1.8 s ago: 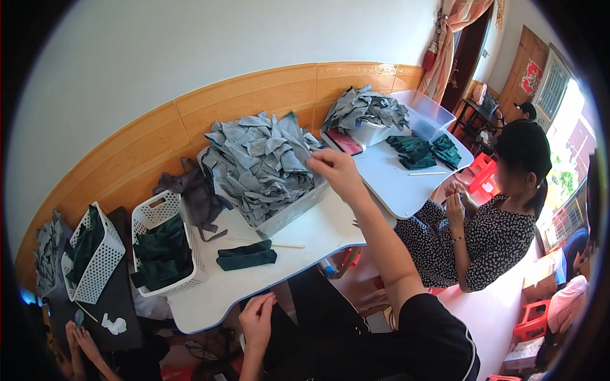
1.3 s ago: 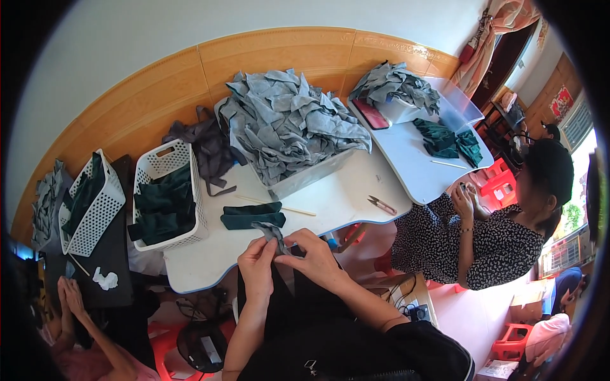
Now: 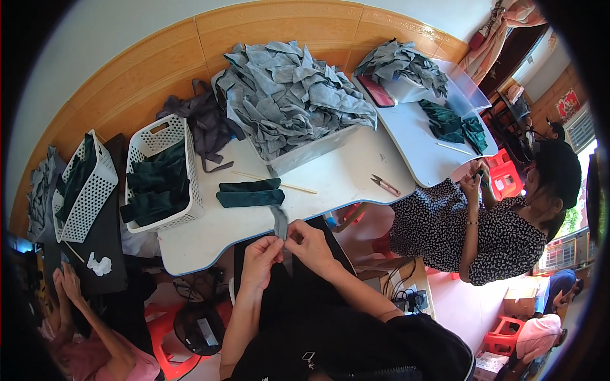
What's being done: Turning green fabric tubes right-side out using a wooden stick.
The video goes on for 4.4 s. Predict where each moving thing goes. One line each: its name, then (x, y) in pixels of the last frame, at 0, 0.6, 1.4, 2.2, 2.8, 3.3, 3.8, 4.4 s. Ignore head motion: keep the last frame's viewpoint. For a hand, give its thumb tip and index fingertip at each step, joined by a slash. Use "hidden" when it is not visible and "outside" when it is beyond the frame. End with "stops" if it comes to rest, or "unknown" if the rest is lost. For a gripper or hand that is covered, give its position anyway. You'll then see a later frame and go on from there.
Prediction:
green fabric tube with grey reverse: (281, 229) (274, 245) (280, 244) (276, 255) (277, 249) (282, 242) (274, 244) (268, 249)
left hand: (278, 241)/(281, 244) (277, 239)/(276, 234) (283, 245)/(294, 245) (271, 249)/(272, 245) (250, 245)/(248, 238) (272, 255)/(271, 248) (268, 249)/(268, 247) (263, 246)/(265, 243)
right hand: (284, 239)/(286, 234) (284, 243)/(278, 234) (286, 242)/(275, 233) (283, 244)/(283, 260) (295, 255)/(288, 229) (290, 230)/(277, 218) (275, 252)/(280, 245) (279, 252)/(275, 245)

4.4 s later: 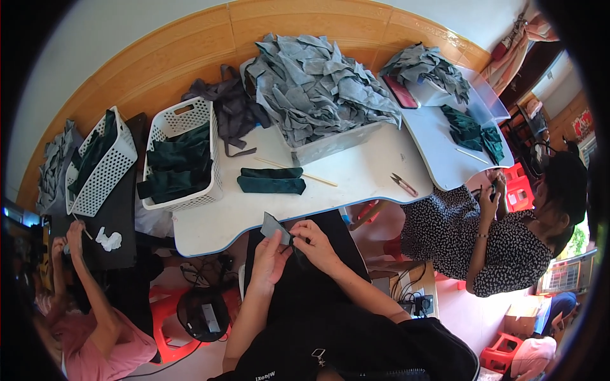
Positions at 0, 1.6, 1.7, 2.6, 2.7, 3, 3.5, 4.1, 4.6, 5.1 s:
green fabric tube with grey reverse: (284, 237) (286, 249) (286, 250) (272, 240) (285, 238) (280, 214) (268, 185) stops
green fabric tube with grey reverse: hidden hidden hidden hidden hidden hidden (314, 96) (277, 191) (275, 220) (285, 212)
left hand: (279, 234)/(282, 231) (288, 229)/(280, 231) (288, 230)/(281, 232) (267, 241)/(265, 236) (271, 237)/(269, 232) (243, 212)/(242, 209) (268, 231)/(251, 214) (266, 200)/(265, 193) (270, 221)/(270, 219) (272, 226)/(273, 226)
right hand: (295, 240)/(291, 233) (288, 253)/(285, 254) (287, 256)/(284, 258) (330, 243)/(312, 230) (304, 258)/(296, 237) (310, 214)/(305, 217) (305, 99)/(311, 94) (285, 166)/(281, 169) (288, 224)/(283, 224) (280, 229)/(287, 228)

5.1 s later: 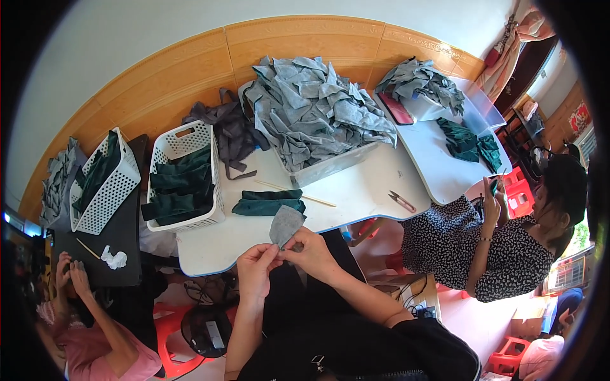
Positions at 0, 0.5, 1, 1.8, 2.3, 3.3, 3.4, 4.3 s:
green fabric tube with grey reverse: (285, 233) (277, 245) (280, 251) (280, 242) (283, 266) (297, 249) (291, 248) (273, 246)
left hand: (273, 247)/(274, 247) (275, 249)/(275, 241) (286, 257)/(290, 253) (278, 249)/(290, 251) (280, 252)/(280, 263) (263, 260)/(257, 246) (273, 263)/(267, 247) (275, 256)/(278, 256)
right hand: (280, 250)/(288, 249) (287, 248)/(283, 241) (286, 255)/(284, 246) (285, 246)/(279, 236) (284, 266)/(288, 272) (300, 239)/(289, 224) (295, 238)/(284, 225) (283, 256)/(281, 248)

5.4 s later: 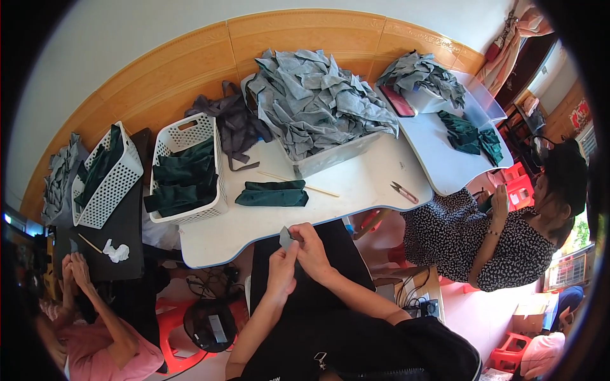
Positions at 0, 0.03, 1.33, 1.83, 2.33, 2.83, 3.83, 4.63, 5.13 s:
green fabric tube with grey reverse: (288, 242) (288, 242) (284, 259) (274, 260) (278, 197) (260, 211) stops
green fabric tube with grey reverse: hidden hidden hidden hidden hidden (302, 118) (287, 229) (287, 241) (297, 230)
left hand: (291, 241)/(301, 247) (292, 242)/(302, 247) (278, 253)/(278, 242) (267, 255)/(267, 250) (259, 224)/(243, 204) (246, 232)/(234, 212) (271, 220)/(270, 211) (274, 228)/(270, 227) (292, 239)/(294, 239)
right hand: (290, 243)/(288, 233) (291, 242)/(289, 232) (306, 246)/(303, 264) (308, 278)/(300, 241) (298, 202)/(297, 198) (307, 129)/(305, 118) (291, 221)/(282, 232) (291, 237)/(292, 239) (300, 235)/(300, 231)

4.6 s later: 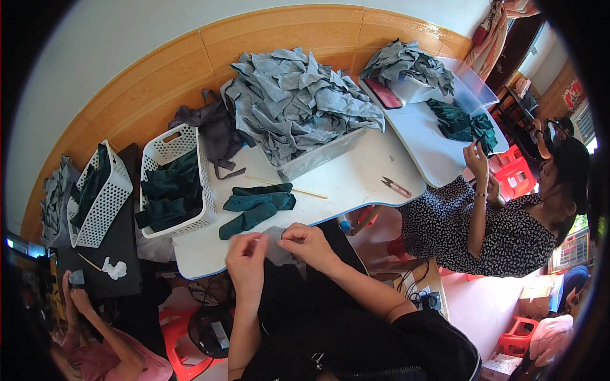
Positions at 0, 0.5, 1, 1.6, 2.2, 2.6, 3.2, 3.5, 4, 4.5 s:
green fabric tube with grey reverse: (276, 248) (287, 234) (282, 244) (285, 241) (288, 248) (283, 265) (284, 253) (287, 241) (287, 248) (289, 241)
left hand: (262, 236)/(258, 235) (283, 244)/(285, 244) (282, 241)/(281, 234) (281, 239)/(292, 234) (274, 232)/(281, 243) (273, 249)/(276, 246) (270, 245)/(268, 240) (259, 246)/(257, 238) (282, 249)/(282, 244) (278, 247)/(278, 245)
right hand: (280, 243)/(282, 244) (291, 239)/(291, 235) (284, 246)/(284, 240) (288, 244)/(286, 234) (286, 249)/(286, 245) (295, 248)/(297, 263) (313, 237)/(303, 227) (318, 232)/(307, 214) (305, 220)/(292, 208) (287, 248)/(294, 242)

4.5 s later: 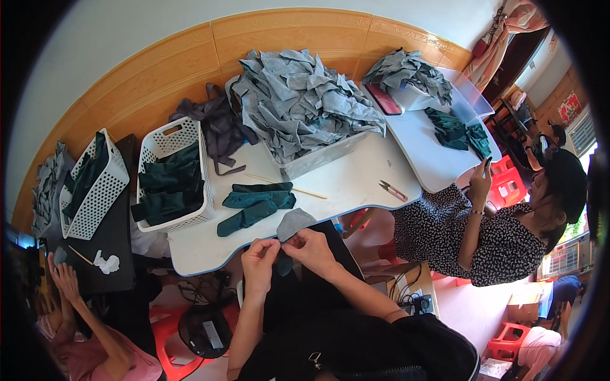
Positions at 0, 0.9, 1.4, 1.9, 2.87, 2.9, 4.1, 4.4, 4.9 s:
green fabric tube with grey reverse: (288, 240) (283, 247) (282, 243) (284, 242) (282, 253) (284, 254) (242, 203) stops
green fabric tube with grey reverse: hidden hidden hidden hidden hidden hidden (301, 120) (322, 118) (268, 235)
left hand: (277, 245)/(277, 243) (290, 244)/(289, 236) (284, 239)/(288, 236) (288, 243)/(296, 239) (282, 260)/(279, 244) (280, 259)/(277, 245) (269, 214)/(259, 196) (271, 219)/(266, 203) (259, 235)/(267, 234)
right hand: (286, 246)/(293, 241) (289, 244)/(286, 235) (290, 247)/(289, 240) (290, 244)/(284, 236) (305, 239)/(290, 258) (307, 240)/(286, 259) (307, 110)/(303, 104) (321, 104)/(314, 110) (276, 237)/(279, 238)

